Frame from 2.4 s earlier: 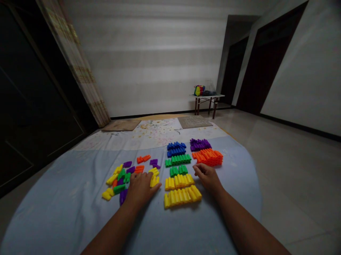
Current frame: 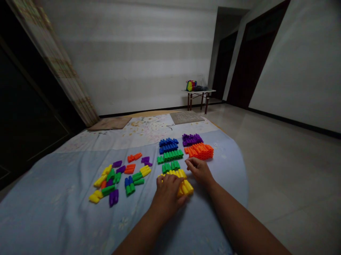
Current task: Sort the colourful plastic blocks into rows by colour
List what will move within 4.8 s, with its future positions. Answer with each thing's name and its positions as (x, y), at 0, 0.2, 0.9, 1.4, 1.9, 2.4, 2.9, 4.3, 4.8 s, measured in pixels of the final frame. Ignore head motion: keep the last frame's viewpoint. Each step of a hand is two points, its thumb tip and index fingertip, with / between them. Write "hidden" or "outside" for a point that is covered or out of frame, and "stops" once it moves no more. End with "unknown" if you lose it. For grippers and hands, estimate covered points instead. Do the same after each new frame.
yellow plastic block: (145, 171) (145, 171) (146, 170) (144, 174) (144, 172) (174, 185) (177, 185) (173, 190) (173, 190)
yellow plastic block: (96, 197) (96, 197) (96, 197) (96, 197) (96, 197) (96, 197) (96, 197) (93, 196) (133, 200)
left hand: (187, 198)/(186, 182) (185, 197)/(185, 180) (144, 174)/(145, 166) (149, 172)/(142, 165) (146, 175)/(144, 166) (179, 191)/(175, 178) (182, 193)/(179, 180) (94, 199)/(100, 192) (139, 194)/(134, 196)

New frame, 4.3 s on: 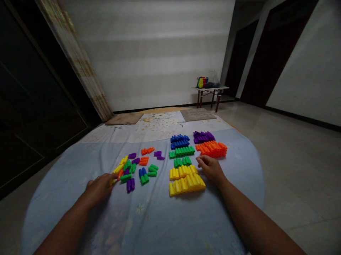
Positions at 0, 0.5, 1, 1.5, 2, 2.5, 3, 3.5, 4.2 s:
yellow plastic block: (113, 181) (148, 188) (152, 189) (166, 183) (173, 184) (173, 185) stops
left hand: (114, 184)/(118, 178) (153, 184)/(148, 185) (153, 197)/(155, 180) (167, 190)/(169, 178) (174, 192)/(176, 180) (172, 193)/(173, 181) (172, 192)/(172, 179) (137, 161)/(139, 159) (145, 162)/(146, 160)

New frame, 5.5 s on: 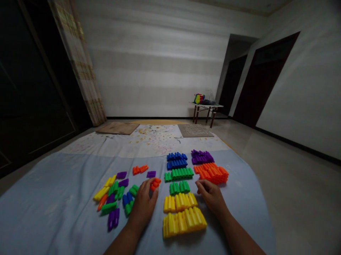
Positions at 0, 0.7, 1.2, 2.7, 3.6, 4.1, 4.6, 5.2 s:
orange plastic block: (155, 183) (156, 187) (156, 188) (160, 186) (198, 166) (197, 167) (193, 170) (193, 170)
left hand: (157, 188)/(157, 180) (156, 192)/(157, 182) (156, 194)/(155, 181) (160, 193)/(155, 178) (159, 192)/(154, 179) (158, 192)/(157, 182) (159, 195)/(163, 196) (156, 196)/(161, 202)
right hand: (198, 184)/(196, 188) (196, 188)/(195, 190) (183, 183)/(182, 182) (166, 193)/(157, 182) (206, 169)/(197, 162) (205, 165)/(196, 163) (184, 164)/(178, 162) (154, 177)/(151, 171)

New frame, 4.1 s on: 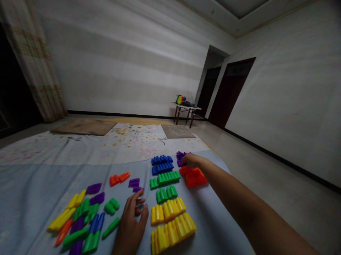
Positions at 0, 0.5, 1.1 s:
left hand: (146, 205)/(143, 193) (147, 208)/(151, 208) (143, 210)/(148, 216)
right hand: (191, 167)/(182, 165) (172, 169)/(166, 166) (138, 187)/(134, 180)

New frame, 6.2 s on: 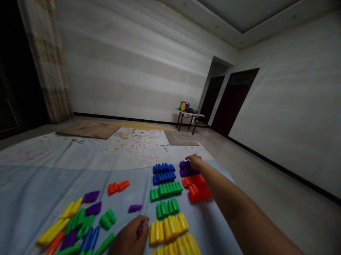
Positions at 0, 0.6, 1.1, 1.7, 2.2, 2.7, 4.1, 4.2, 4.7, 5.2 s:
narrow purple plastic block: (135, 208) (135, 208) (131, 211) (132, 210) (134, 205) (182, 164) (190, 164) hidden hidden hidden
left hand: (144, 223)/(149, 224) (144, 225)/(150, 227) (145, 228)/(148, 233) (146, 230)/(149, 234) (146, 227)/(149, 233) (148, 223)/(151, 226) (146, 223)/(150, 227) (147, 226)/(150, 229) (149, 234)/(153, 231) (139, 236)/(146, 220)
right hand: (193, 166)/(186, 159) (187, 164)/(180, 158) (134, 214)/(132, 206) (136, 212)/(132, 207) (134, 214)/(131, 200) (184, 170)/(177, 161) (191, 166)/(188, 163) (190, 172)/(187, 168) (161, 209)/(156, 206) outside

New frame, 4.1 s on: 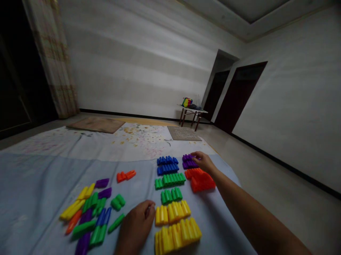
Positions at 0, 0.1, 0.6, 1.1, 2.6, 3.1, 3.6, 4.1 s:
long purple two-prong block: (83, 244) (83, 244) (83, 244) outside (145, 196) (199, 162) stops
left hand: (153, 206)/(156, 210) (153, 208)/(156, 211) (156, 215)/(159, 213) (147, 217)/(152, 204) (151, 210)/(156, 203) stops
right hand: (194, 159)/(191, 155) (193, 164)/(190, 160) (166, 193)/(161, 191) outside (146, 210)/(141, 188) (199, 167)/(195, 156) (200, 162)/(194, 157) (199, 163)/(194, 160)

